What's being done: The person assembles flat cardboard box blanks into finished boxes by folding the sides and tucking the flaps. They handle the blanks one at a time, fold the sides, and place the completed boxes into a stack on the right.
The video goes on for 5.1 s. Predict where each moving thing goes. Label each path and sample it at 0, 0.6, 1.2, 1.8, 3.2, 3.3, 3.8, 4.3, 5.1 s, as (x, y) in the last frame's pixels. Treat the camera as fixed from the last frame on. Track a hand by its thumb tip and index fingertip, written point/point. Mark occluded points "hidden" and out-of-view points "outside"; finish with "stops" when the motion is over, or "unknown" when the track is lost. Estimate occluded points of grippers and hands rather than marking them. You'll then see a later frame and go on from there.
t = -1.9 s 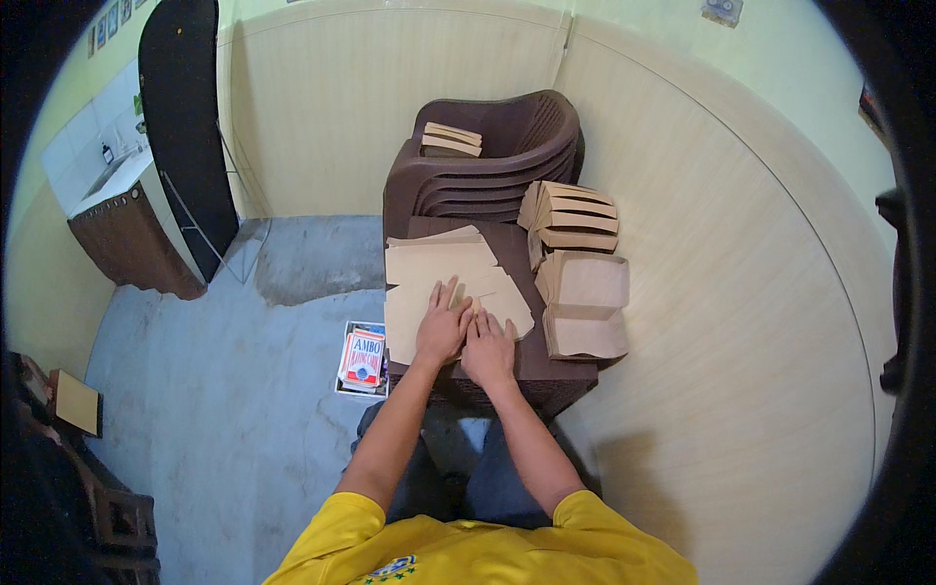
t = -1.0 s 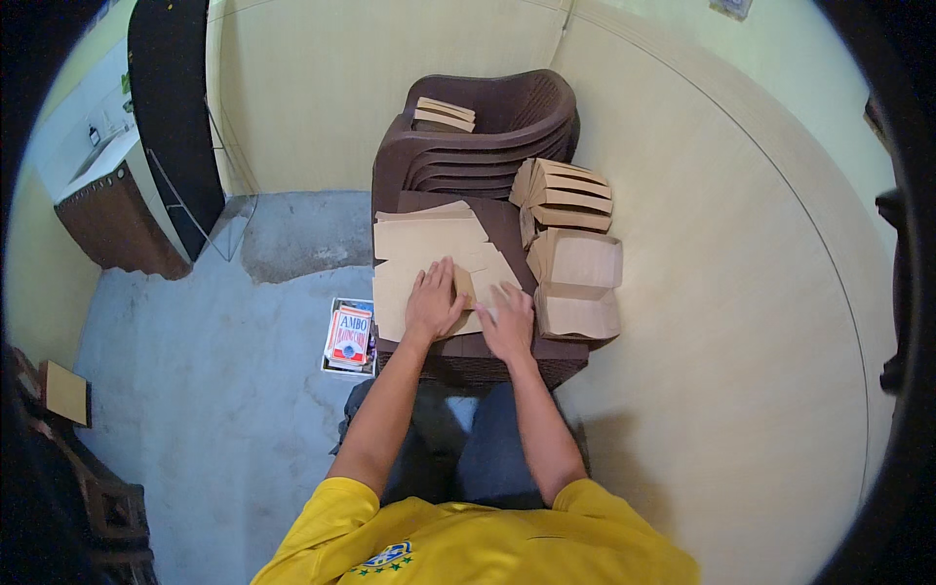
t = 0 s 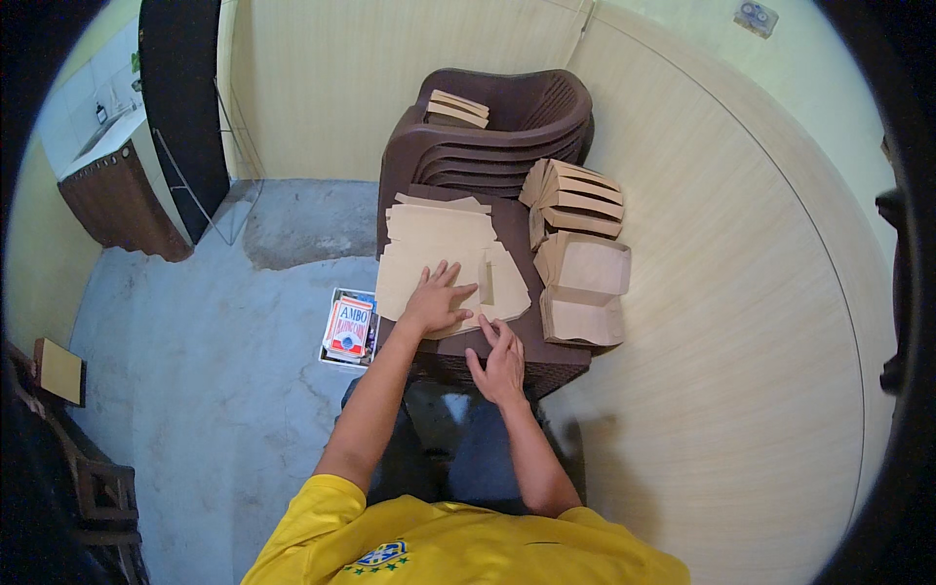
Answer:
brown cardboard box blank: (434, 266) (431, 271) (435, 272) (434, 273) (435, 297) stops
left hand: (471, 317)/(475, 286) (454, 286)/(456, 276) (468, 292)/(468, 266) (470, 291)/(463, 259) (471, 268)/(466, 247) (471, 271)/(470, 251) (467, 275)/(461, 249) stops
right hand: (469, 348)/(487, 318) (463, 305)/(485, 278) (488, 273)/(507, 262) (465, 281)/(487, 258) (459, 281)/(484, 254) (466, 279)/(493, 254) (475, 259)/(501, 241) (483, 241)/(482, 239) (480, 250)/(483, 223)

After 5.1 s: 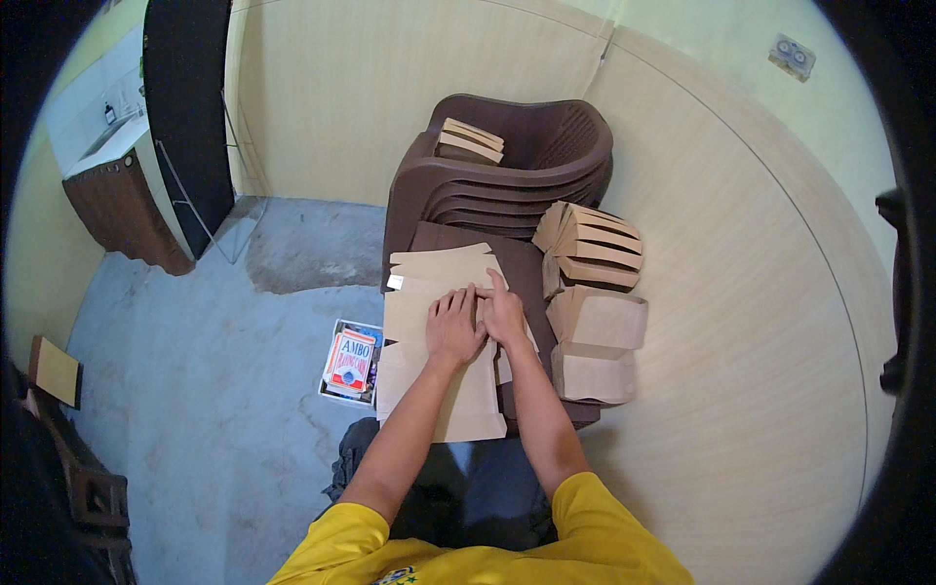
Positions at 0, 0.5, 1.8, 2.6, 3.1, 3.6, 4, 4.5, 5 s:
brown cardboard box blank: (442, 342) (439, 344) (424, 333) (416, 364) (425, 369) (454, 379) stops
left hand: (482, 323)/(469, 288) (480, 325)/(470, 293) (455, 363)/(451, 332) (488, 355)/(461, 338) (477, 339)/(465, 314) (466, 335)/(469, 309) (468, 333)/(469, 309) (464, 331)/(471, 305) (464, 322)/(468, 306)
right hand: (490, 296)/(495, 267) (498, 304)/(500, 264) (474, 353)/(479, 327) (501, 333)/(506, 319) (487, 313)/(498, 306) (468, 336)/(490, 311) (453, 316)/(486, 296) (484, 355)/(521, 328) (464, 366)/(478, 344)

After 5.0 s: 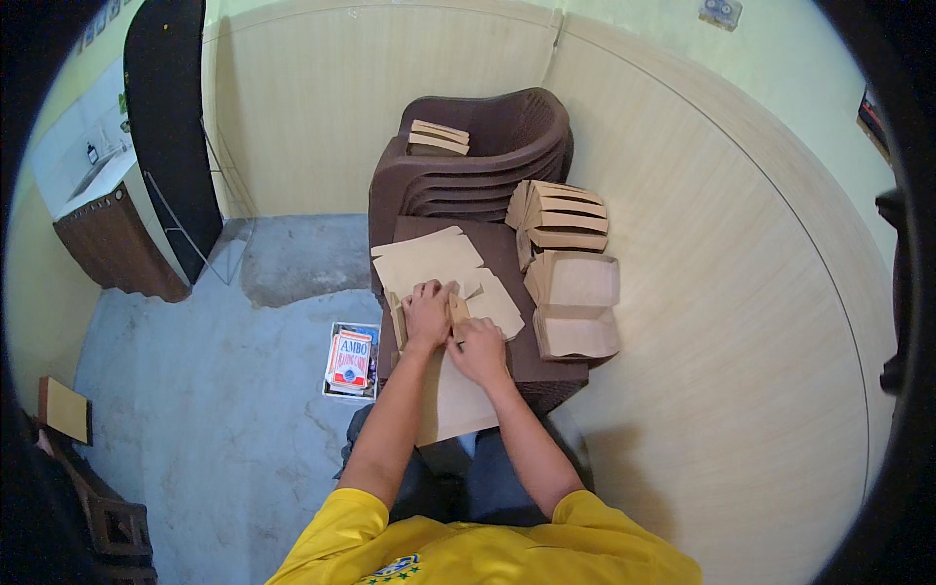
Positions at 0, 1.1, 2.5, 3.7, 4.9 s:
brown cardboard box blank: (446, 357) (443, 359) (440, 329) (428, 305) (423, 298)
left hand: (449, 301)/(452, 287) (454, 316)/(449, 304) (461, 310)/(461, 302) (453, 318)/(451, 295) (461, 325)/(455, 303)
right hand: (454, 341)/(464, 321) (437, 328)/(465, 304) (463, 341)/(464, 325) (477, 330)/(491, 322) (447, 323)/(475, 298)

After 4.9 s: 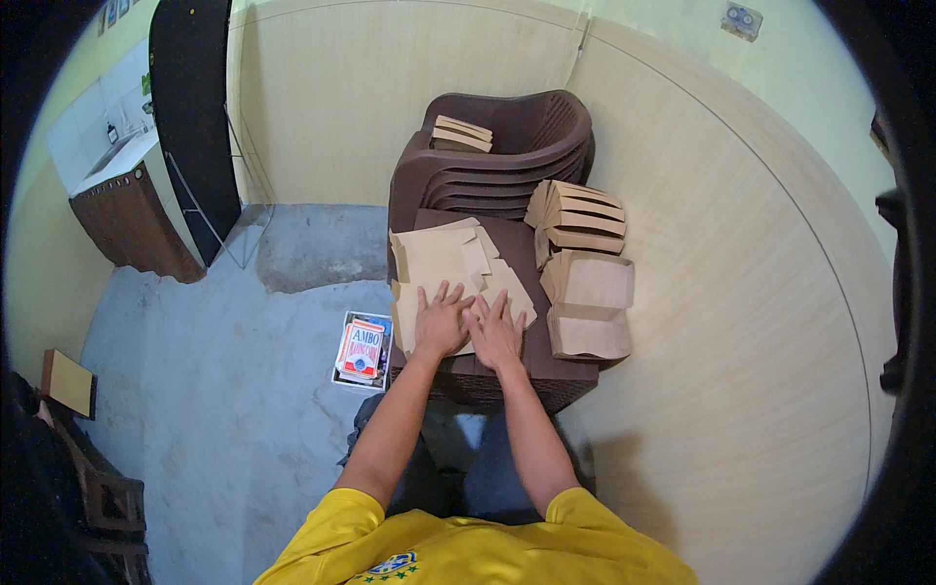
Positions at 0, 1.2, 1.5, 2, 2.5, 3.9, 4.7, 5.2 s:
brown cardboard box blank: (439, 290) (431, 281) (432, 282) (432, 281) (428, 318) (473, 294) stops
left hand: (476, 319)/(470, 297) (474, 313)/(469, 299) (482, 321)/(469, 300) (476, 319)/(468, 297) (467, 314)/(447, 296) (457, 357)/(450, 340) (487, 338)/(481, 345) (493, 344)/(489, 350)
right hand: (462, 316)/(491, 293) (482, 336)/(489, 327) (482, 348)/(501, 318) (490, 347)/(504, 329) (535, 340)/(535, 333) (506, 334)/(518, 329) (497, 345)/(502, 338) (495, 342)/(501, 341)

